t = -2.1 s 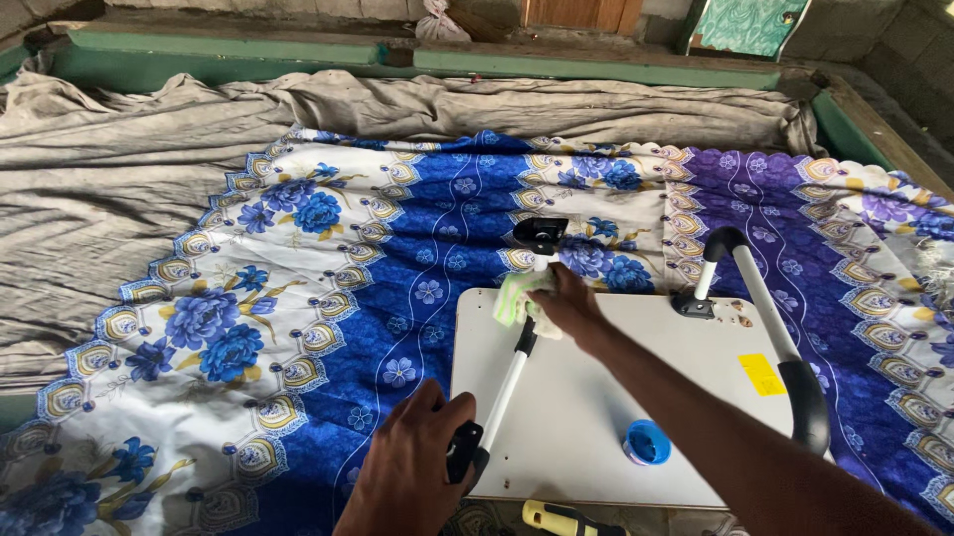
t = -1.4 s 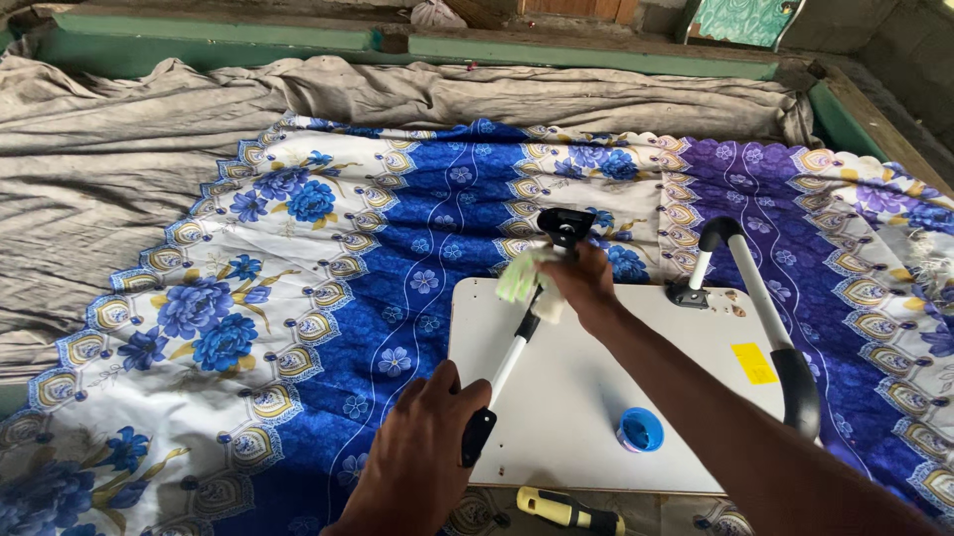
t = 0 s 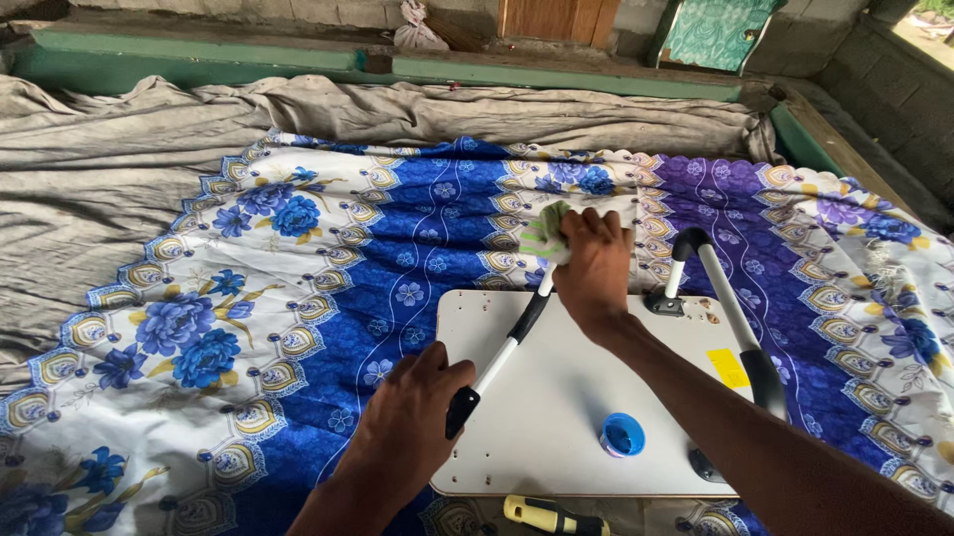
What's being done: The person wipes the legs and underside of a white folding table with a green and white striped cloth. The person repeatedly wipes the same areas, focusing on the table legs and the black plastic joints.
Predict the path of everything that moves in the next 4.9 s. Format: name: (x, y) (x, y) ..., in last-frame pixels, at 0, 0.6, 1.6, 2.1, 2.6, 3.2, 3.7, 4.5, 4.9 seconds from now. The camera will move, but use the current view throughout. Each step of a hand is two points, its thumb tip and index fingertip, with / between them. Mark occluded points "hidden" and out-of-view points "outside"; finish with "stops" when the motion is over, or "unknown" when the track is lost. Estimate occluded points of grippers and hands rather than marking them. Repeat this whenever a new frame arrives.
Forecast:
green and white striped cloth: (546, 234) (550, 246) (576, 224) (570, 278) (568, 236) (555, 267) (542, 265) (504, 288) (516, 346)
white U-shaped table leg with black joints: (499, 357) (502, 360) (509, 361) (509, 360) (508, 361) (508, 361) (510, 359) (519, 358) (524, 346)
left hand: (458, 428)/(468, 380) (459, 425)/(469, 374) (463, 427)/(470, 379) (465, 429)/(473, 377) (466, 428)/(473, 379) (463, 424)/(468, 385) (474, 408)/(478, 368) (485, 414)/(492, 374) (483, 398)/(490, 363)
right hand: (572, 261)/(566, 236) (541, 210)/(572, 199) (584, 205)/(574, 237) (592, 258)/(574, 262) (529, 291)/(526, 279) (553, 254)/(604, 260) (564, 216)/(606, 195) (555, 255)/(551, 261) (498, 385)/(498, 357)

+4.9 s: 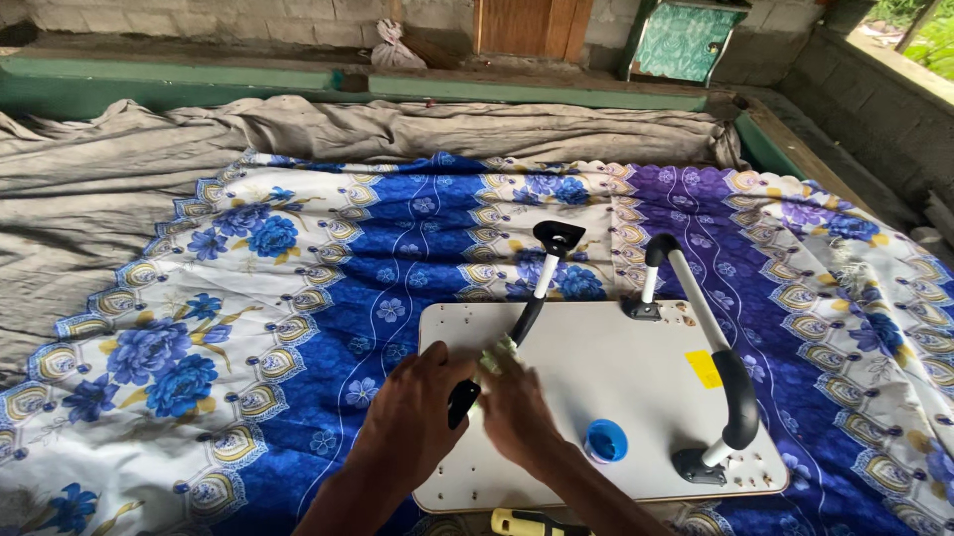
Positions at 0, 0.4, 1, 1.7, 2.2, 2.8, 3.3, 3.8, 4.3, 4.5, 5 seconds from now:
green and white striped cloth: (499, 354) (509, 347) (513, 362) (500, 366) (510, 392) (516, 393) (514, 364) (497, 364) (451, 358) (488, 355) (513, 350)
white U-shaped table leg with black joints: (504, 354) (500, 366) (505, 360) (500, 360) (503, 358) (508, 356) (518, 359) (516, 374) (462, 337) (485, 350) (498, 361)
left hand: (465, 408)/(471, 373) (462, 411)/(470, 375) (465, 409)/(466, 371) (463, 409)/(466, 371) (466, 400)/(464, 373) (468, 394)/(463, 371) (476, 416)/(462, 365) (426, 391)/(444, 413) (411, 429)/(420, 429) (425, 433)/(434, 437) (432, 439)/(400, 405)
right hand: (483, 394)/(481, 367) (498, 390)/(490, 360) (493, 402)/(481, 380) (490, 419)/(480, 376) (469, 444)/(459, 419) (472, 442)/(460, 422) (506, 418)/(492, 371) (505, 383)/(517, 363) (468, 377)/(467, 365) (480, 337)/(486, 347) (512, 314)/(516, 330)

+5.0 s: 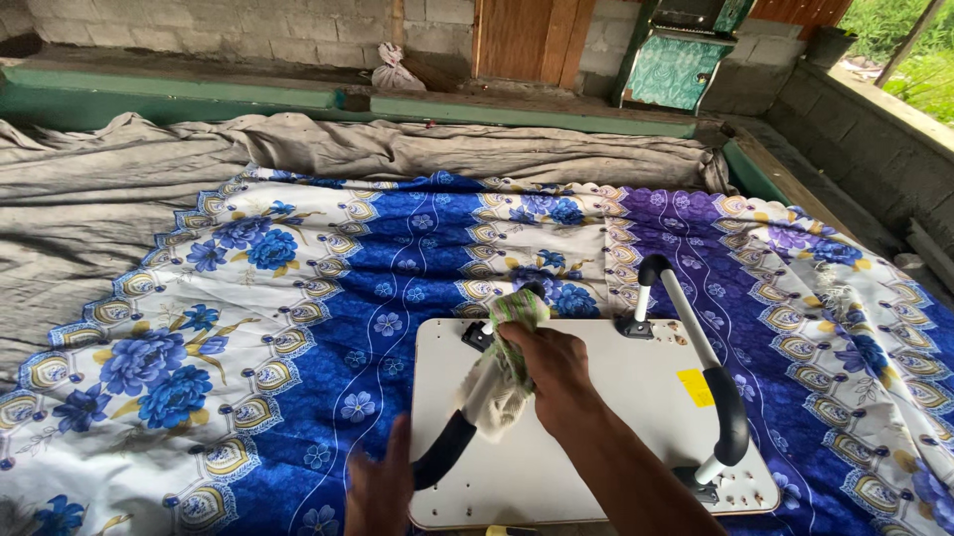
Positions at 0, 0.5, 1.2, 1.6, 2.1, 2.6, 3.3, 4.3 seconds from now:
green and white striped cloth: (504, 365) (443, 307) (451, 344) (504, 325) (502, 297) (456, 339) (478, 346) (446, 323)
white U-shaped table leg with black joints: (489, 375) (481, 342) (480, 346) (493, 338) (485, 335) (482, 338) (476, 332) (450, 307)
left hand: (421, 454)/(389, 420) (452, 401)/(445, 402) (413, 435)/(436, 391) (441, 396)/(434, 373) (450, 390)/(437, 374) (442, 387)/(426, 388) (430, 365)/(411, 351) (405, 340)/(395, 351)
right hand: (504, 329)/(507, 345) (461, 347)/(464, 328) (450, 387)/(441, 364) (465, 346)/(472, 320) (503, 308)/(510, 300) (483, 336)/(488, 310) (484, 342)/(483, 308) (448, 320)/(459, 293)

